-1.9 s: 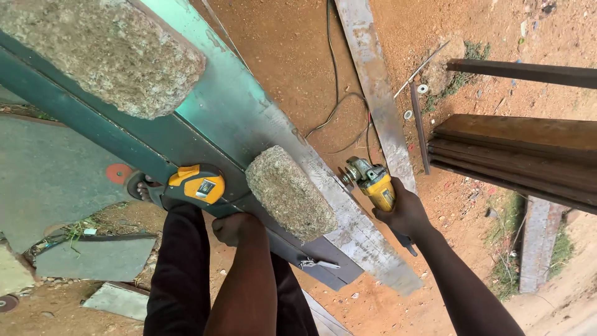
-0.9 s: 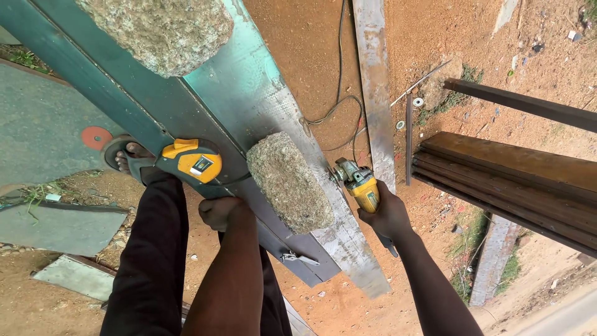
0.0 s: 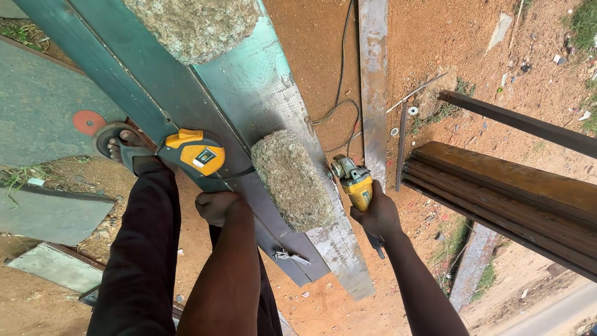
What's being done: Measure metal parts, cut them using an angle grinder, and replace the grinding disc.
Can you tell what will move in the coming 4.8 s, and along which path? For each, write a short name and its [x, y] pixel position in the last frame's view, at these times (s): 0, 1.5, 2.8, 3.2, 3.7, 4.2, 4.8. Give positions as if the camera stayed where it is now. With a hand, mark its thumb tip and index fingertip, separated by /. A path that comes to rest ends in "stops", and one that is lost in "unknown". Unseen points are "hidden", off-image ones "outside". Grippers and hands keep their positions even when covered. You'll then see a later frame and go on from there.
yellow angle grinder: [359, 191] [359, 185] [360, 183] stops
right hand: [351, 209]/[368, 187] [351, 201]/[370, 174] [351, 199]/[369, 172] [349, 198]/[366, 173] [348, 199]/[365, 171] [349, 200]/[365, 175] [348, 193]/[366, 168]

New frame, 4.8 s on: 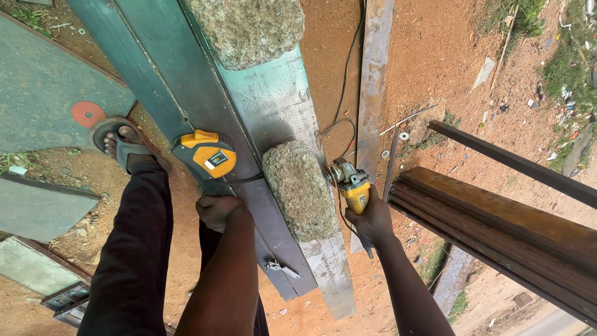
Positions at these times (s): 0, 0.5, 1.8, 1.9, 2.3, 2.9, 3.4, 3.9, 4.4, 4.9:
yellow angle grinder: [356, 196] [355, 193] [353, 188] [353, 188] [354, 190] [353, 183] stops
right hand: [346, 209]/[365, 185] [345, 208]/[363, 184] [343, 202]/[361, 178] [343, 203]/[361, 178] [343, 204]/[360, 181] [342, 197]/[361, 171] stops

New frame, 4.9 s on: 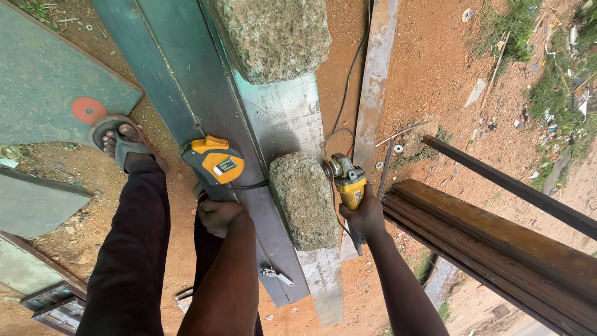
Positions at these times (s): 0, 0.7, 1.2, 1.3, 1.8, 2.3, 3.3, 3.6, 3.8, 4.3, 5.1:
yellow angle grinder: [352, 192] [352, 190] [352, 185] [352, 185] [351, 184] [351, 183] [351, 178] [351, 177] [352, 177] [351, 174] [351, 169]
right hand: [342, 205]/[360, 182] [340, 203]/[359, 181] [340, 197]/[358, 175] [339, 197]/[358, 174] [339, 196]/[359, 172] [338, 194]/[357, 171] [337, 190]/[356, 168] [338, 190]/[357, 169] [337, 189]/[355, 168] [336, 186]/[354, 166] [337, 180]/[355, 160]

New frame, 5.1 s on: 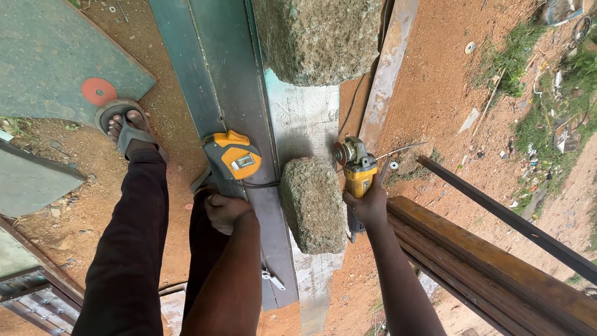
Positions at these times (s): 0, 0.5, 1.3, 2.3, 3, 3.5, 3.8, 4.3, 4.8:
yellow angle grinder: [359, 180] [359, 180] [357, 181] [362, 177] [362, 173] [361, 171] [363, 172] [362, 170] [364, 163]
right hand: [345, 190]/[363, 172] [344, 192]/[361, 174] [344, 192]/[362, 175] [347, 188]/[367, 170] [347, 184]/[366, 163] [347, 182]/[366, 162] [347, 182]/[366, 161] [348, 182]/[366, 163] [349, 175]/[367, 157]

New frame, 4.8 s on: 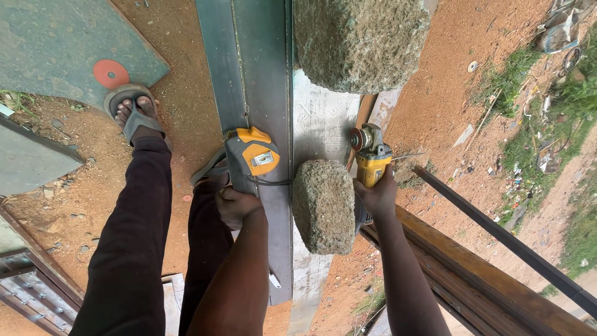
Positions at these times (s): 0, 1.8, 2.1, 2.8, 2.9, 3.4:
yellow angle grinder: [371, 170] outside outside outside outside outside
right hand: [355, 180]/[375, 164] outside outside outside outside outside

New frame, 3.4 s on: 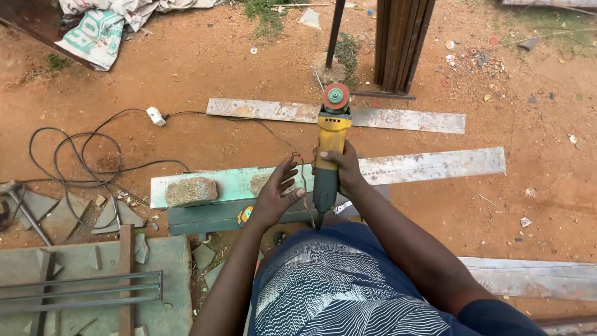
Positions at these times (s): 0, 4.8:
yellow angle grinder: [330, 147] [380, 181]
left hand: [304, 190]/[294, 160] [293, 220]/[288, 211]
right hand: [325, 155]/[322, 141] [379, 205]/[379, 193]

